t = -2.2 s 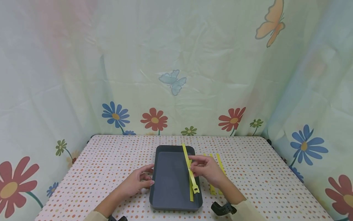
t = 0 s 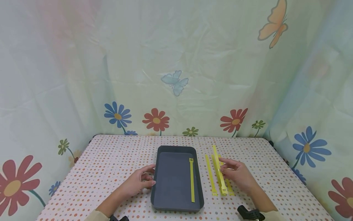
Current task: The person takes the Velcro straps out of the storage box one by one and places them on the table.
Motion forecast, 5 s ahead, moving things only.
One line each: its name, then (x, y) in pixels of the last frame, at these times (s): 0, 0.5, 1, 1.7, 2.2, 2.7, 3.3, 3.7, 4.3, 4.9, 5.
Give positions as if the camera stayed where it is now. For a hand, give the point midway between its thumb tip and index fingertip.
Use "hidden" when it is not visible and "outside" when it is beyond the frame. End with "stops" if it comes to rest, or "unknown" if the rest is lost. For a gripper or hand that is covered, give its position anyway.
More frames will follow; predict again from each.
yellow Velcro strap: (219, 170) (226, 171) (230, 171) stops
right hand: (227, 163) (234, 164) (239, 165) (240, 167) (241, 169) (241, 170) (241, 171) (241, 172) (241, 170) (235, 168) (233, 167)

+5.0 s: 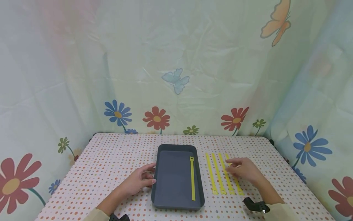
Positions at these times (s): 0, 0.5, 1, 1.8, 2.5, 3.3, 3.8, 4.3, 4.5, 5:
right hand: (234, 166) (222, 162) (212, 159) (199, 159) (195, 168) (199, 175) stops

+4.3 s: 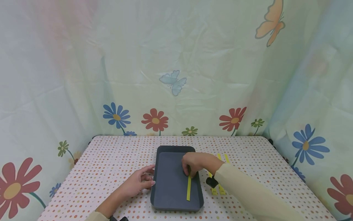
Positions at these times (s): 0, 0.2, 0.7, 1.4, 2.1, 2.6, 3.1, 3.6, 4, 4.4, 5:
yellow Velcro strap: (190, 179) (190, 179) (188, 178) (183, 175) (176, 170) (177, 168) (178, 169) (179, 169) (180, 170) (182, 172) (184, 174)
right hand: (198, 177) (198, 177) (197, 176) (192, 175) (186, 172) (184, 169) (184, 169) (185, 167) (186, 167) (186, 166) (190, 166)

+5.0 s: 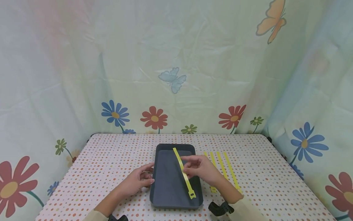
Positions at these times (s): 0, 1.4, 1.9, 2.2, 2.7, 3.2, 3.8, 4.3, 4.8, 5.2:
yellow Velcro strap: (184, 173) (207, 167) (215, 166) (221, 165) (229, 167) (236, 169) (240, 170) stops
right hand: (189, 164) (214, 160) (222, 158) (228, 158) (235, 159) (242, 161) (246, 163) (246, 164) (246, 166) (247, 167)

